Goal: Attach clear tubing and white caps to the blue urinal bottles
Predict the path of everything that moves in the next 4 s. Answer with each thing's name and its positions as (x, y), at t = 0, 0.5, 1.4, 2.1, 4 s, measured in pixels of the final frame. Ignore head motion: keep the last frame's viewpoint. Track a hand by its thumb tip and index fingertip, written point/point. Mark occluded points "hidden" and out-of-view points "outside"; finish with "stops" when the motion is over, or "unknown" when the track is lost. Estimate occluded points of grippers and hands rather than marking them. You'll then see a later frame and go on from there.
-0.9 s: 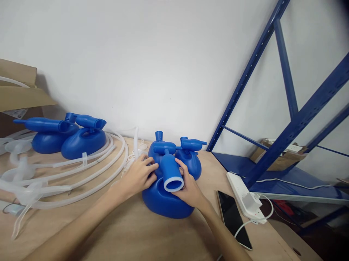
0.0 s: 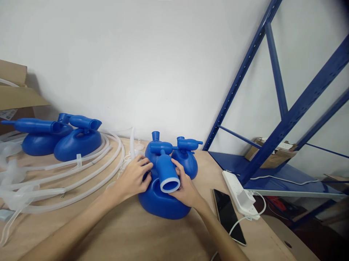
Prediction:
blue urinal bottle: (164, 202) (164, 201) (164, 200) (170, 204) (183, 206)
blue funnel cup with white rim: (167, 173) (167, 173) (167, 173) (179, 176) (178, 174)
clear corrugated tubing with connector: (132, 144) (132, 144) (130, 143) (128, 152) (207, 198)
left hand: (150, 172)/(150, 175) (148, 172)/(152, 175) (144, 169)/(148, 161) (123, 133)/(128, 134) (172, 225)/(180, 219)
right hand: (163, 190)/(169, 159) (163, 190)/(169, 159) (163, 188)/(170, 158) (174, 194)/(176, 161) (171, 192)/(174, 159)

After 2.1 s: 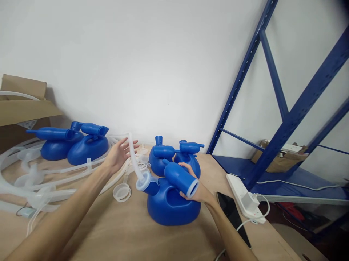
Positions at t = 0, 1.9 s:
blue urinal bottle: (172, 204) (185, 207)
clear corrugated tubing with connector: (133, 156) (206, 197)
left hand: (129, 138)/(133, 139) (174, 223)/(182, 218)

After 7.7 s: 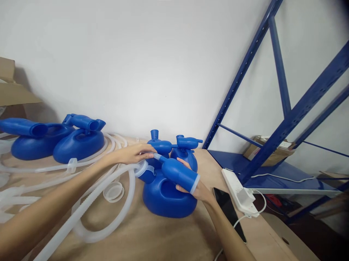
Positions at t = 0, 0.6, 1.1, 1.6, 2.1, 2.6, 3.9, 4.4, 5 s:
blue urinal bottle: (169, 197) (165, 193) (159, 191) (156, 183) (157, 187) (161, 187) (155, 187) (160, 186) (160, 186)
blue funnel cup with white rim: (179, 174) (181, 173) (179, 172) (174, 165) (176, 163) (177, 164) (175, 161) (185, 149) (178, 145)
clear corrugated tubing with connector: (101, 190) (102, 191) (107, 195) (107, 195) (107, 198) (110, 194) (101, 194) (105, 192) (104, 193)
translucent white cap with strap: (114, 191) (114, 191) (114, 191) (114, 191) (114, 191) (114, 191) (114, 191) (114, 191) (118, 170)
left hand: (155, 155)/(158, 156) (158, 159)/(152, 165) (160, 162)/(150, 170) (159, 156)/(151, 167) (161, 161)/(156, 163) (158, 167)/(157, 159) (133, 165)/(131, 163) (120, 183)/(123, 179) (108, 172)/(122, 172)
right hand: (174, 188)/(173, 158) (175, 184)/(177, 155) (188, 168)/(186, 168) (181, 163)/(179, 162) (185, 157)/(183, 157) (186, 159)/(184, 158) (180, 152)/(178, 154) (189, 150)/(197, 130) (179, 145)/(186, 130)

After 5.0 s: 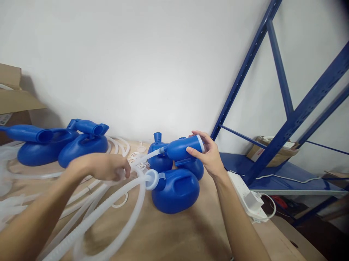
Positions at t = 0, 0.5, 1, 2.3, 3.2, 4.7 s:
blue funnel cup with white rim: (184, 149) (161, 153) (154, 160) (150, 153) (152, 156) (137, 139)
translucent white cap with strap: (123, 174) (144, 153) (141, 156) (169, 156) (172, 157) (153, 128)
left hand: (115, 177)/(128, 176) (150, 153)/(155, 138) (153, 150)/(156, 131) (150, 160)/(149, 138) (147, 163)/(150, 139) (146, 155)/(142, 132)
right hand: (185, 148)/(191, 133) (141, 164)/(150, 132) (132, 177)/(149, 137) (153, 157)/(155, 140) (145, 191)/(157, 139) (163, 144)/(165, 142)

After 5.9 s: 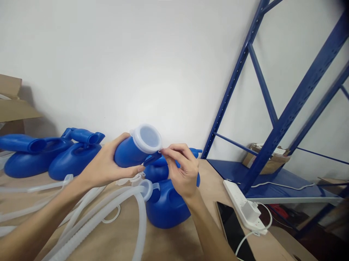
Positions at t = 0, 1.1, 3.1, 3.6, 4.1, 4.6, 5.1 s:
blue urinal bottle: (166, 207) (166, 207) hidden (186, 193) (232, 138) (216, 170) (208, 176)
blue funnel cup with white rim: (135, 148) (138, 150) (195, 186) (209, 162) (271, 142) (219, 149) (209, 155)
clear corrugated tubing with connector: (112, 205) (113, 202) (128, 204) (125, 193) (294, 84) (212, 135) (207, 137)
translucent white cap with strap: (148, 138) (150, 142) (203, 193) (203, 165) (273, 143) (211, 151) (201, 156)
left hand: (145, 164)/(139, 144) (144, 162)/(137, 142) (180, 194)/(190, 172) (180, 163)/(188, 146) (94, 81)/(94, 90) (143, 160)/(142, 158) (139, 169)/(140, 162)

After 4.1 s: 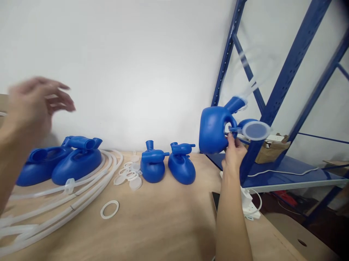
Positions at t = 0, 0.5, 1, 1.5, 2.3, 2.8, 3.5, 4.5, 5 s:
blue urinal bottle: (217, 130) (210, 163) (202, 169) (198, 170) (196, 166) stops
blue funnel cup with white rim: (251, 129) (210, 142) (201, 149) (198, 149) stops
clear corrugated tubing with connector: (255, 73) (201, 129) (197, 131) (193, 131) stops
translucent white cap with strap: (256, 130) (204, 145) (196, 151) (194, 152) (193, 152) stops
blue urinal bottle: (182, 167) (182, 167) (182, 167) (182, 167) (180, 177) (179, 195) (172, 203) (170, 204) (179, 205)
blue funnel cup: (182, 149) (182, 149) (182, 149) (182, 149) (178, 155) (174, 170) (163, 168) (153, 174) (105, 207)
white plastic ring: (110, 210) (110, 210) (110, 210) (110, 210) (110, 210) (120, 194) (140, 166) (136, 169) hidden
left hand: (74, 92)/(77, 99) (134, 159)/(135, 158) (132, 168)/(135, 162) (125, 169)/(128, 159) (115, 197)/(118, 185) unknown
right hand: (229, 133)/(226, 133) (210, 152)/(217, 151) (203, 156)/(207, 158) (193, 149)/(199, 141) (180, 163)/(182, 151) (180, 184)/(178, 165) (164, 180)/(160, 162) (153, 174)/(153, 172) (169, 180)/(176, 175)

